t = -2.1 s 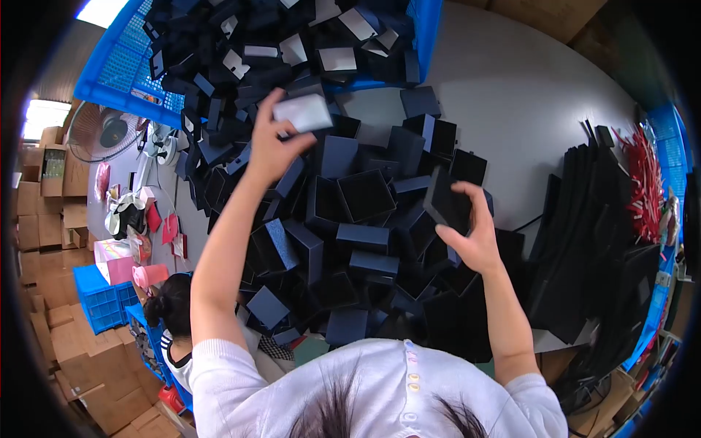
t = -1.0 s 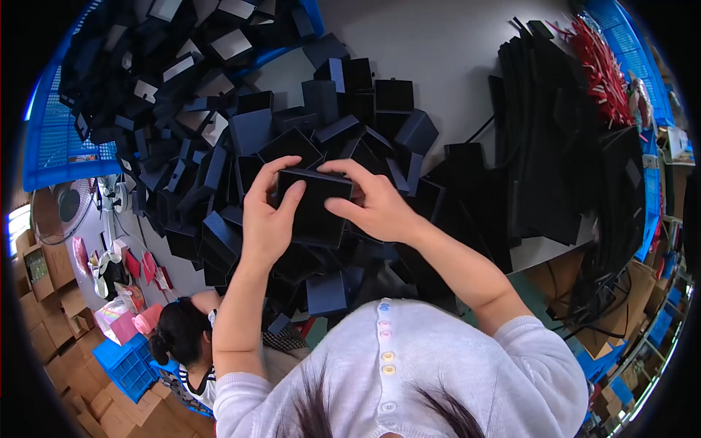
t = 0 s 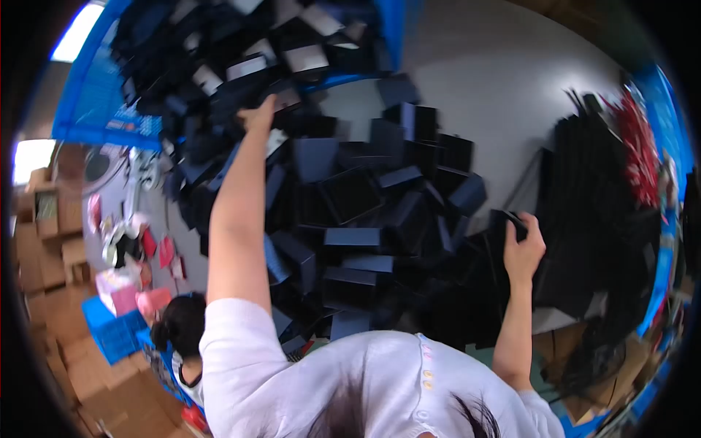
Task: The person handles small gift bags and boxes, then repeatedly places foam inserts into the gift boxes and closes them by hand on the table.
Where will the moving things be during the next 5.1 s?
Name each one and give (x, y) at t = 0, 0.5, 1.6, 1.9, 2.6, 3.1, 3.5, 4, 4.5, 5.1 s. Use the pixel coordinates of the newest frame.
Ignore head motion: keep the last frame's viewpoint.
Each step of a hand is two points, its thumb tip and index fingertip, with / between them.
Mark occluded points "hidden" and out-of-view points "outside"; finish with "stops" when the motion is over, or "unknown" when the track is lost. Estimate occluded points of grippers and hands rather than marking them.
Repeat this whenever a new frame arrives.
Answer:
navy gift box: (284, 97) (317, 136) (419, 285) (423, 290) (414, 230) hidden hidden hidden hidden hidden
black foam insert: (506, 232) (486, 224) (420, 287) (423, 291) (416, 229) hidden hidden hidden hidden hidden
navy gift box: hidden hidden hidden hidden hidden hidden hidden (271, 139) (289, 121) (391, 203)
black foam insert: hidden hidden hidden hidden (443, 304) (442, 262) (429, 233) (456, 169) (414, 153) (396, 203)
black foam insert: hidden hidden hidden hidden hidden (508, 308) (456, 286) (474, 227) (443, 216) (439, 244)
left hand: (275, 98)/(241, 114) (320, 158)/(311, 100) (426, 315)/(427, 251) (429, 324)/(419, 245) (437, 307)/(445, 283) (441, 253)/(444, 241) (421, 237)/(424, 218) (277, 126)/(280, 123) (257, 122)/(257, 98) (372, 184)/(368, 151)
right hand: (515, 221)/(524, 215) (524, 222)/(524, 213) (506, 225)/(509, 208) (517, 253)/(520, 240) (443, 326)/(464, 287) (506, 290)/(524, 260) (447, 231)/(446, 209) (475, 170)/(480, 150) (443, 150)/(446, 130) (439, 162)/(437, 142)

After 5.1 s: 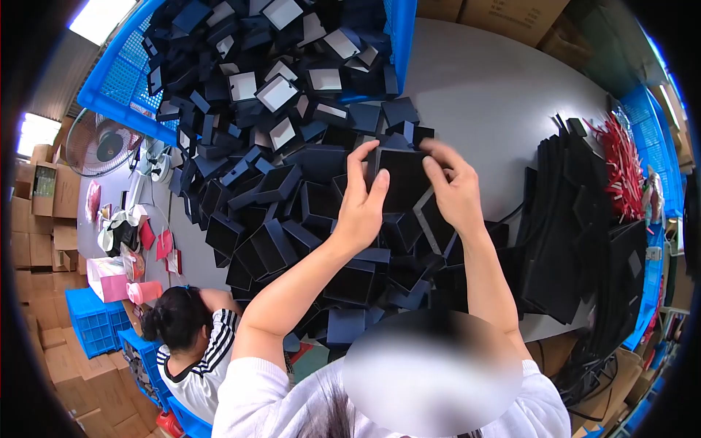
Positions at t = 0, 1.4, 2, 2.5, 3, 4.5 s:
navy gift box: hidden (367, 142) (448, 225) (414, 216) hidden hidden
black foam insert: (436, 223) (469, 199) (448, 227) (415, 214) hidden hidden
navy gift box: hidden hidden (373, 124) (373, 124) (367, 113) (440, 306)
black foam insert: hidden hidden hidden (446, 309) (469, 271) (532, 286)
left hand: (384, 167)/(382, 144) (364, 170)/(366, 112) (439, 254)/(471, 183) (353, 211)/(335, 168) (364, 117)/(350, 100) (417, 330)/(452, 317)
right hand: (436, 155)/(434, 141) (452, 229)/(475, 186) (473, 199)/(469, 179) (452, 321)/(451, 295) (469, 284)/(474, 255) (521, 305)/(543, 271)

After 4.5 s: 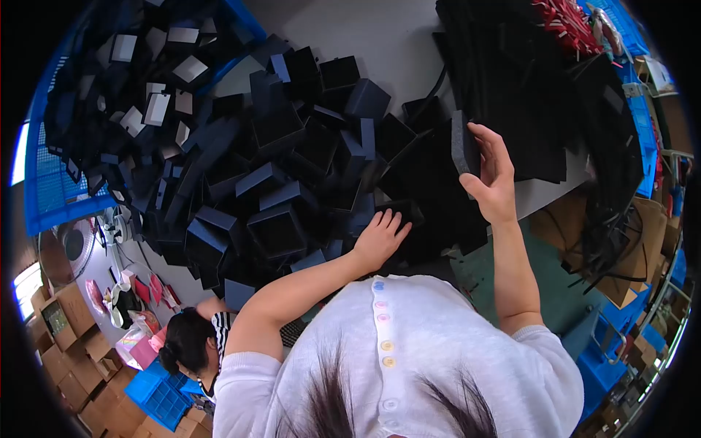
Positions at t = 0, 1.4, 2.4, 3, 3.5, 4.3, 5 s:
navy gift box: (399, 215) (337, 227) (355, 136) hidden hidden hidden hidden
black foam insert: (466, 148) (337, 228) (355, 134) hidden hidden hidden hidden
black foam insert: hidden hidden (434, 195) (330, 137) (406, 144) (337, 61) (337, 58)
black foam insert: hidden hidden hidden (413, 181) (471, 221) (404, 135) (393, 129)
black foam insert: hidden hidden hidden (370, 129) (451, 138) (382, 62) (383, 57)
long thin foam strip: hidden hidden hidden (362, 84) (364, 87) (368, 63) (368, 63)
left hand: (387, 250)/(415, 222) (357, 235)/(319, 183) (379, 133)/(361, 118) (318, 117)/(314, 107) (367, 109)/(400, 125) (238, 51)/(239, 45) (248, 69)/(242, 43)
right hand: (459, 177)/(474, 124) (361, 239)/(345, 189) (440, 213)/(436, 165) (350, 133)/(354, 120) (426, 139)/(434, 130) (359, 52)/(367, 57) (366, 58)/(366, 28)

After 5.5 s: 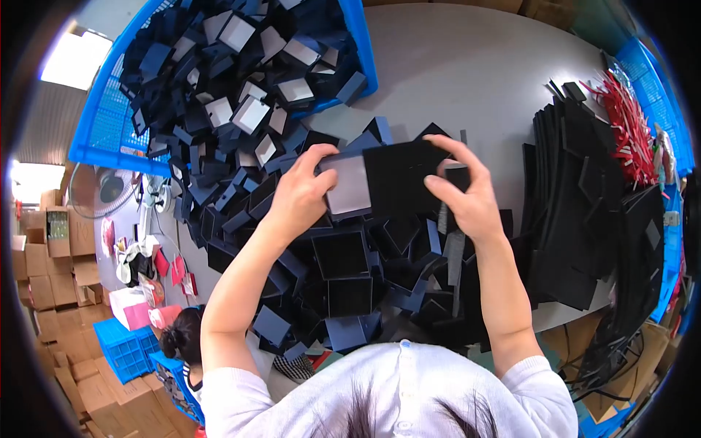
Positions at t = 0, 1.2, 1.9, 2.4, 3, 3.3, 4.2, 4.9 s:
navy gift box: (348, 185) (368, 221) hidden hidden hidden hidden hidden hidden
black foam insert: (403, 177) (369, 218) hidden hidden hidden hidden hidden hidden
navy gift box: hidden hidden (341, 170) (372, 171) (346, 182) (341, 196) hidden hidden
black foam insert: (455, 254) (436, 267) (385, 166) (380, 171) (346, 181) (341, 194) hidden hidden
black foam insert: (453, 186) (416, 197) (430, 137) (425, 141) (415, 139) (401, 151) (384, 217) hidden
navy gift box: hidden hidden hidden hidden hidden hidden (352, 134) (370, 107)
left hand: (325, 186)/(331, 182) (382, 220)/(352, 148) (340, 198)/(323, 134) (387, 207)/(363, 149) (353, 180)/(299, 130) (294, 110)/(273, 99) (377, 210)/(366, 170) (358, 106)/(351, 95)
right hand: (433, 182)/(431, 145) (402, 176)/(403, 172) (449, 117)/(450, 117) (417, 143)/(452, 125) (425, 141)/(418, 138) (411, 150)/(410, 144) (406, 197)/(409, 155) (494, 264)/(520, 244)

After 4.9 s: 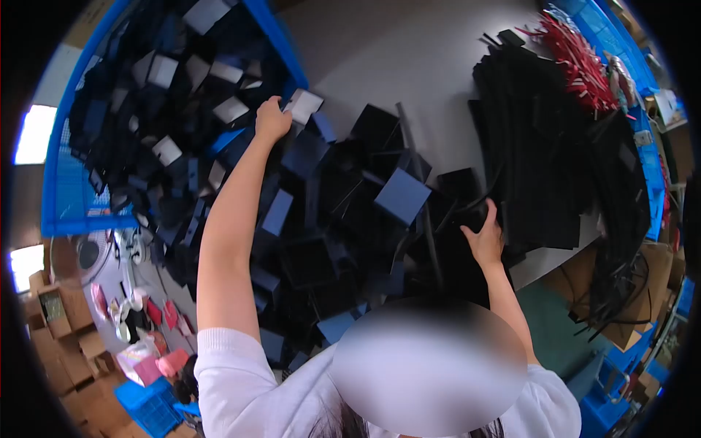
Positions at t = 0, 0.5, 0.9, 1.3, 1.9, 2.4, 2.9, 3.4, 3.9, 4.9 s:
navy gift box: (303, 106) (295, 110) (319, 155) (434, 309) (386, 253) (369, 228) stops
navy gift box: hidden hidden hidden hidden hidden (517, 271) (585, 305) (575, 301) (587, 334) (611, 342)
black foam insert: hidden hidden hidden hidden hidden (521, 271) (585, 305) (575, 301) (589, 335) (602, 392)
long thin foam strip: (485, 197) (496, 251) (482, 230) (450, 243) stops
left hand: (291, 109)/(283, 100) (286, 107)/(278, 103) (305, 151)/(312, 132) (452, 290)/(456, 290) (377, 242)/(374, 228) (513, 273)/(504, 215) (583, 277)/(596, 289) (561, 279)/(592, 283) (601, 349)/(605, 285) (624, 357)/(625, 299)
right hand: (466, 227)/(488, 201) (483, 259)/(490, 250) (483, 254)/(487, 250) (495, 280)/(500, 275) (469, 195)/(465, 162) (504, 304)/(581, 221) (618, 341)/(633, 314) (622, 331)/(621, 290) (587, 336)/(607, 314) (623, 382)/(624, 372)

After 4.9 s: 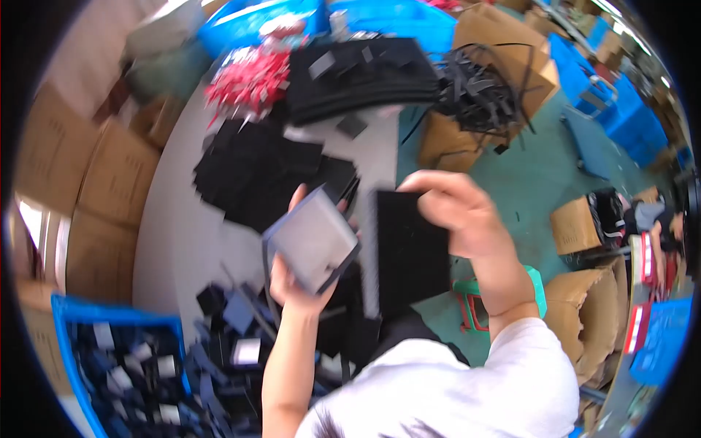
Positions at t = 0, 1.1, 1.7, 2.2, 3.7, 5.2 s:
navy gift box: (246, 351) (246, 351) (246, 351) (246, 351) (281, 362) (270, 358)
navy gift box: (311, 241) (288, 332) (247, 351) (248, 354) hidden hidden
black foam insert: (406, 252) (287, 236) (251, 327) (249, 353) hidden hidden
black foam insert: hidden hidden hidden hidden (259, 319) (270, 357)
left hand: (280, 253)/(303, 191) (255, 364)/(291, 255) (229, 359)/(223, 313) (227, 358)/(224, 339) (262, 356)/(260, 348) (271, 354)/(235, 345)
right hand: (424, 193)/(402, 193) (291, 242)/(278, 176) (244, 322)/(232, 305) (231, 335)/(209, 323) (252, 310)/(255, 304) (240, 330)/(242, 334)

